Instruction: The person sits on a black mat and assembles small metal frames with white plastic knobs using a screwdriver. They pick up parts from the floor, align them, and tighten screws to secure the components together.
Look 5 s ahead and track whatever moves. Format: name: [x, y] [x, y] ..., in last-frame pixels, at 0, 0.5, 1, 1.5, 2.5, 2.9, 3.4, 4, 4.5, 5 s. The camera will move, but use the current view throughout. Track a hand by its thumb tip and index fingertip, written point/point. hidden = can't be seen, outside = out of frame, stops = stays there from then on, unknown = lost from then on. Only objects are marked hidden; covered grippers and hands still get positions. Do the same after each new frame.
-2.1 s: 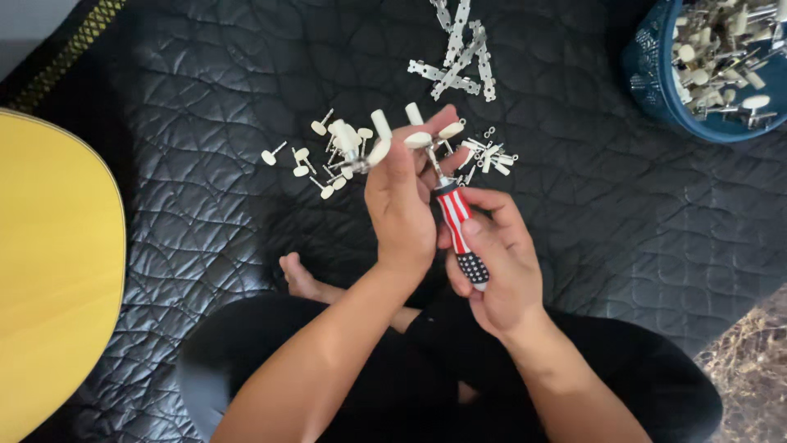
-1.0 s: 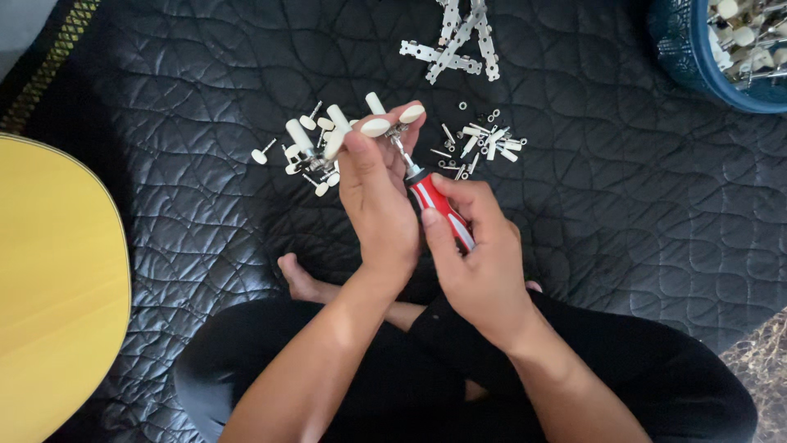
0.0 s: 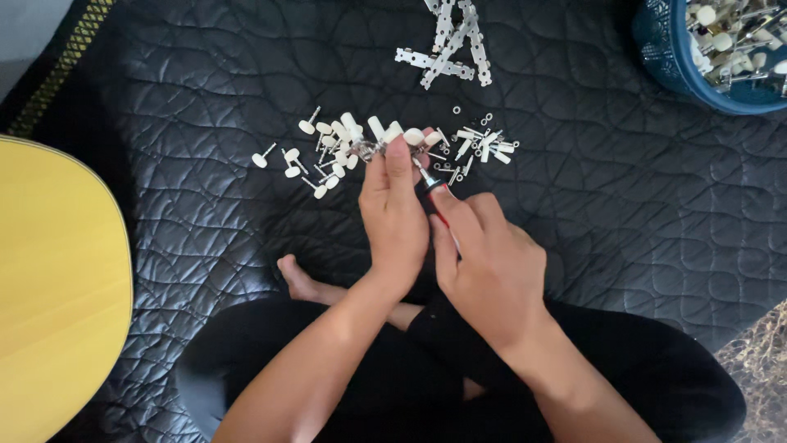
stars-and-stripes screwdriver: [443, 209] [451, 209] [437, 208] [440, 204] [436, 202] [436, 206] [430, 202] [457, 186] [533, 169] [522, 170]
metal guitar tuner assembly with white knobs: [387, 146] [381, 153] [373, 158] [363, 142] [362, 135] [368, 140] [365, 142] [375, 136] [388, 121] [389, 120]
left hand: [397, 145]/[414, 144] [383, 128]/[403, 121] [373, 133]/[407, 144] [336, 126]/[397, 118] [345, 125]/[396, 119] [350, 132]/[399, 124] [355, 133]/[392, 125] [357, 122]/[404, 128] [403, 117]/[426, 112] [422, 135]/[428, 112]
right hand: [439, 218]/[438, 193] [438, 216]/[434, 192] [430, 222]/[424, 195] [445, 214]/[437, 167] [453, 198]/[429, 169] [448, 198]/[429, 173] [431, 206]/[425, 171] [460, 185]/[431, 179] [515, 179]/[538, 126] [503, 181]/[525, 129]

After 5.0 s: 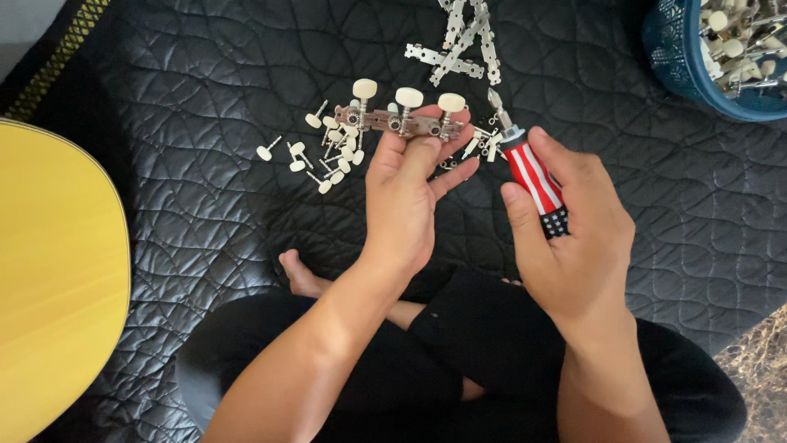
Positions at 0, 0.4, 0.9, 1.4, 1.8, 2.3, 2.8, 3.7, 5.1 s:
stars-and-stripes screwdriver: [532, 176] [525, 178] [552, 175] [532, 164] [545, 164] outside [774, 48] [729, 203] [517, 200]
metal guitar tuner assembly with white knobs: [398, 122] [401, 122] [426, 118] [489, 133] [499, 125] outside hidden hidden hidden
metal guitar tuner assembly with white knobs: hidden hidden hidden hidden hidden hidden hidden [581, 257] [461, 148]
left hand: [432, 137]/[438, 114] [435, 139]/[441, 116] [450, 141]/[460, 123] [482, 167]/[495, 156] [495, 171]/[497, 141] [498, 166]/[507, 143] [508, 162]/[512, 141] [565, 274]/[596, 172] [451, 154]/[438, 101]
right hand: [513, 187]/[537, 136] [506, 188]/[529, 138] [522, 180]/[554, 159] [494, 170]/[517, 164] [508, 171]/[525, 160] outside [758, 76]/[785, 59] [639, 230]/[663, 217] [513, 218]/[521, 172]

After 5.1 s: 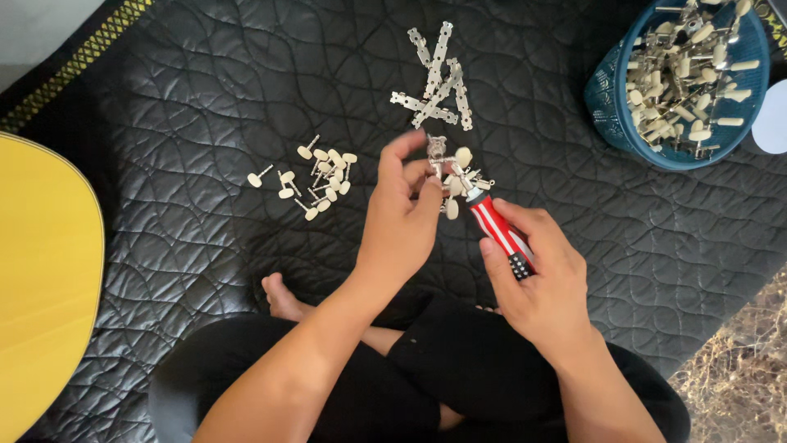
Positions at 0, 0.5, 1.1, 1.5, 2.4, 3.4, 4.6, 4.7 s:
stars-and-stripes screwdriver: [492, 224] [494, 226] [493, 227] [474, 227] [482, 225] [529, 206] [530, 204] [528, 200]
metal guitar tuner assembly with white knobs: [443, 180] [446, 185] [443, 181] [437, 182] [431, 189] [462, 225] [460, 231] [460, 232]
left hand: [434, 184]/[423, 140] [439, 186]/[447, 133] [438, 182]/[454, 143] [425, 185]/[444, 154] [422, 191]/[438, 160] [461, 213]/[467, 188] [460, 219]/[469, 201] [459, 218]/[464, 199]
right hand: [488, 240]/[495, 201] [489, 238]/[492, 205] [492, 242]/[493, 207] [478, 241]/[471, 207] [478, 236]/[465, 216] [555, 233]/[628, 198] [573, 221]/[610, 207] [578, 222]/[607, 194]

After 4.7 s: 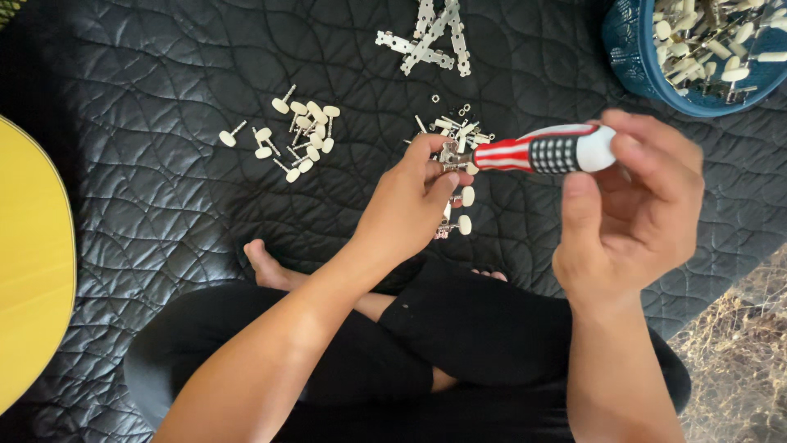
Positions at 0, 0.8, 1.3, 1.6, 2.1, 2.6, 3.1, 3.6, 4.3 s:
right hand: [584, 178]/[621, 143] [570, 177]/[606, 151] [582, 164]/[610, 131] [580, 169]/[605, 135] [568, 165]/[607, 143] [572, 164]/[611, 130] [571, 163]/[618, 132] [558, 164]/[606, 147] [560, 166]/[593, 144]

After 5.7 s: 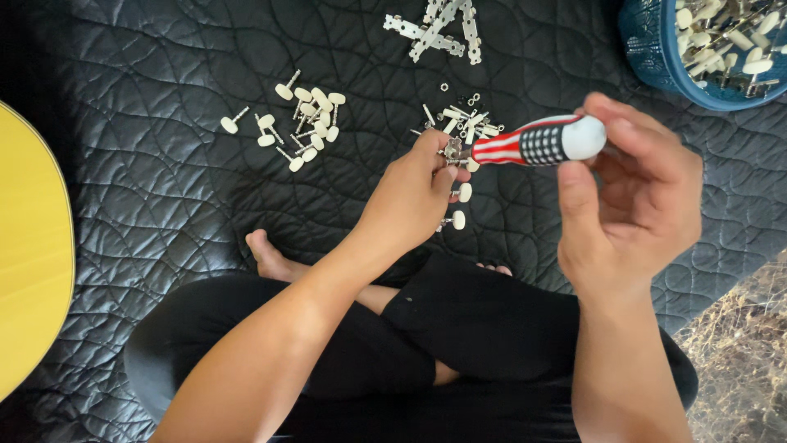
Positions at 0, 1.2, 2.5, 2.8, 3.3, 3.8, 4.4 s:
stars-and-stripes screwdriver: [519, 145] [525, 147] [485, 139] [488, 137] [498, 134] [518, 129] [519, 131]
metal guitar tuner assembly with white knobs: [448, 188] [449, 189] [430, 173] [430, 174] [427, 173] [425, 144] [425, 150]
left hand: [447, 168]/[460, 154] [449, 172]/[458, 152] [422, 162]/[434, 150] [421, 161]/[433, 149] [419, 161]/[429, 154] [444, 152]/[440, 133] [447, 157]/[435, 137]
right hand: [574, 163]/[619, 127] [568, 154]/[618, 141] [510, 153]/[528, 131] [512, 152]/[529, 132] [525, 148]/[544, 127] [552, 135]/[588, 114] [550, 138]/[588, 114]

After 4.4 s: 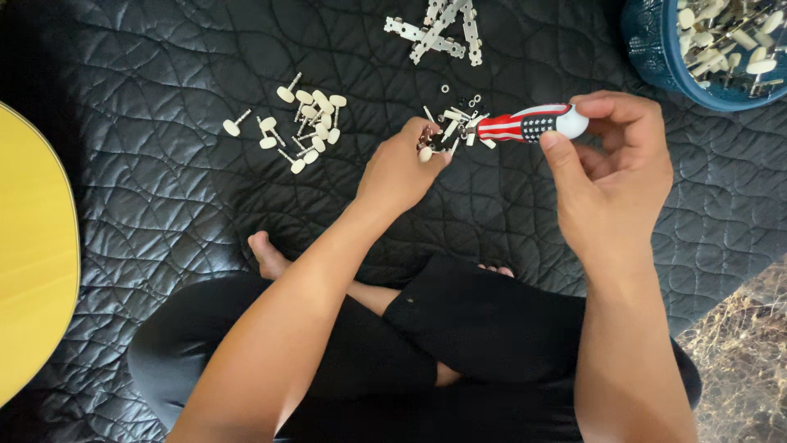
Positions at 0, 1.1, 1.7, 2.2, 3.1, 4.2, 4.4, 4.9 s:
stars-and-stripes screwdriver: [518, 127] [603, 180] [568, 128] [547, 147] [519, 160] [507, 176] [512, 177] [482, 181]
metal guitar tuner assembly with white knobs: [425, 148] [445, 134] [432, 92] [488, 157] [450, 92] [450, 89] [458, 97] [447, 107]
left hand: [447, 155]/[436, 134] [445, 123]/[461, 112] [433, 82]/[446, 71] [493, 150]/[506, 120] [446, 117]/[447, 90] [443, 114]/[452, 83] [446, 118]/[460, 88] [427, 131]/[444, 100]
right hand: [549, 134]/[587, 109] [702, 151]/[690, 132] [564, 181]/[588, 134] [503, 160]/[553, 123] [509, 181]/[527, 137] [499, 187]/[511, 157] [505, 190]/[509, 146] [477, 189]/[474, 154]

